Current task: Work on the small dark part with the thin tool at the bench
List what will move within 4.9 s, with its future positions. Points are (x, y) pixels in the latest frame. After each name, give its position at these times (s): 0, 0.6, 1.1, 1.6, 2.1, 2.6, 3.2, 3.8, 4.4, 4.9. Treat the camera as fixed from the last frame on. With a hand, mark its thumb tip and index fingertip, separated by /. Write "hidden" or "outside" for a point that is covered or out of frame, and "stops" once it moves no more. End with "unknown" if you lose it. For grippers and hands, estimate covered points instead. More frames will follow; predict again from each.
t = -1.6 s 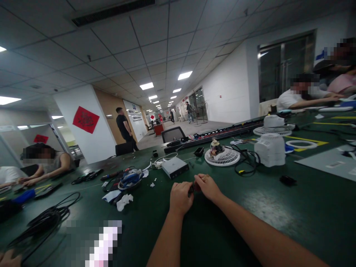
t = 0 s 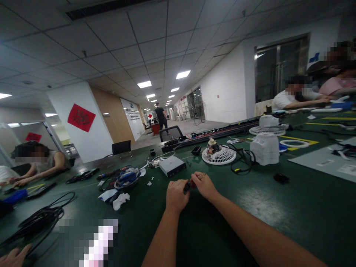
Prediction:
thin red and gold hand tool: (196, 179) (196, 179) (197, 179) (196, 179) (197, 180) (198, 179) (198, 179) (201, 173) (196, 180) (197, 175)
right hand: (192, 175)/(192, 183) (192, 174)/(193, 180) (193, 175)/(193, 181) (191, 174)/(192, 182) (193, 175)/(193, 182) (194, 174)/(194, 180) (195, 174)/(194, 181) (200, 167)/(199, 175) (195, 191)/(196, 186) (190, 182)/(197, 180)

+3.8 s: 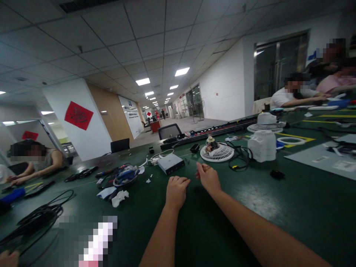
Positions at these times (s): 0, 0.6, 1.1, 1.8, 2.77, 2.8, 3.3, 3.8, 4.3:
thin red and gold hand tool: (200, 171) (194, 177) (196, 172) (195, 175) (194, 176) (194, 176) (197, 178) stops
left hand: (184, 186)/(192, 180) (181, 185)/(185, 176) (183, 184)/(186, 172) (184, 185)/(187, 174) (183, 185)/(184, 173) (183, 185)/(185, 174) (186, 188)/(188, 177) stops
right hand: (198, 165)/(197, 173) (193, 188)/(194, 183) (189, 179)/(195, 177) (188, 180)/(194, 177) (190, 167)/(187, 179) (189, 168)/(188, 180) (191, 169)/(192, 182) (190, 169)/(189, 177) (191, 169)/(191, 176)

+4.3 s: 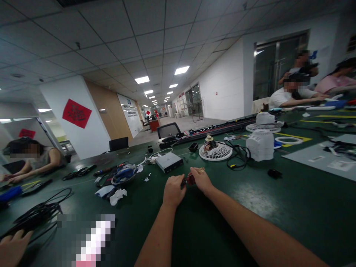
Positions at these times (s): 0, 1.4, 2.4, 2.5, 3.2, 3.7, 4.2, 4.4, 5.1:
right hand: (189, 168)/(189, 175) (189, 170)/(190, 176) (189, 169)/(190, 177) (190, 170)/(190, 177) (191, 170)/(191, 179) (192, 188)/(192, 185) (187, 178)/(192, 175) (186, 178)/(192, 176) (191, 164)/(188, 171)

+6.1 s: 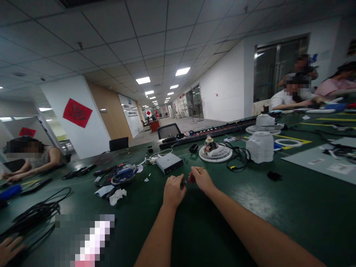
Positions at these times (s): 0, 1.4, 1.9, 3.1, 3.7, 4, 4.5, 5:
right hand: (190, 167)/(190, 175) (199, 183)/(195, 182) (184, 177)/(192, 175) (183, 181)/(189, 180) (185, 183)/(191, 178) (185, 183)/(190, 180) stops

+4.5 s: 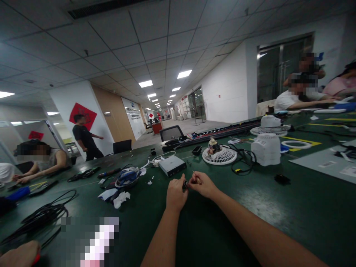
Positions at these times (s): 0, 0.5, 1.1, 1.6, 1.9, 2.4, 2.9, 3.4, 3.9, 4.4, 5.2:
left hand: (184, 187)/(185, 174) (184, 186)/(186, 174) (186, 189)/(189, 175) (187, 189)/(192, 177) (188, 189)/(192, 177) (187, 189)/(189, 174) (186, 188)/(188, 174) (185, 185)/(182, 172) (187, 187)/(186, 174) stops
right hand: (188, 185)/(195, 182) (189, 184)/(195, 183) (189, 185)/(195, 181) (189, 184)/(196, 179) (188, 183)/(196, 180) (186, 184)/(195, 180) (186, 183)/(195, 180) (199, 163)/(194, 179) (194, 167)/(193, 181) stops

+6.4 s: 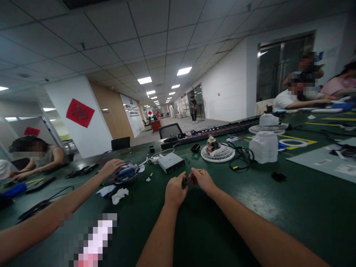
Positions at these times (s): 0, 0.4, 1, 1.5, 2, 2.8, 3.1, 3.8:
small dark part: (185, 182) (185, 182) (185, 183) (185, 182) (186, 182) (186, 183) (187, 183) (193, 187)
thin red and gold hand tool: (195, 177) (194, 178) (195, 177) (194, 177) (196, 178) (196, 178) (195, 179) (206, 179)
left hand: (185, 185)/(185, 172) (185, 185)/(185, 172) (185, 185)/(185, 172) (185, 186)/(185, 173) (185, 186)/(186, 173) (186, 186)/(187, 173) (186, 186)/(188, 174) (190, 191)/(195, 181)
right hand: (190, 168)/(190, 178) (189, 169)/(190, 179) (191, 167)/(191, 177) (190, 167)/(191, 178) (191, 168)/(191, 178) (191, 168)/(191, 180) (191, 170)/(191, 180) (195, 173)/(198, 185)

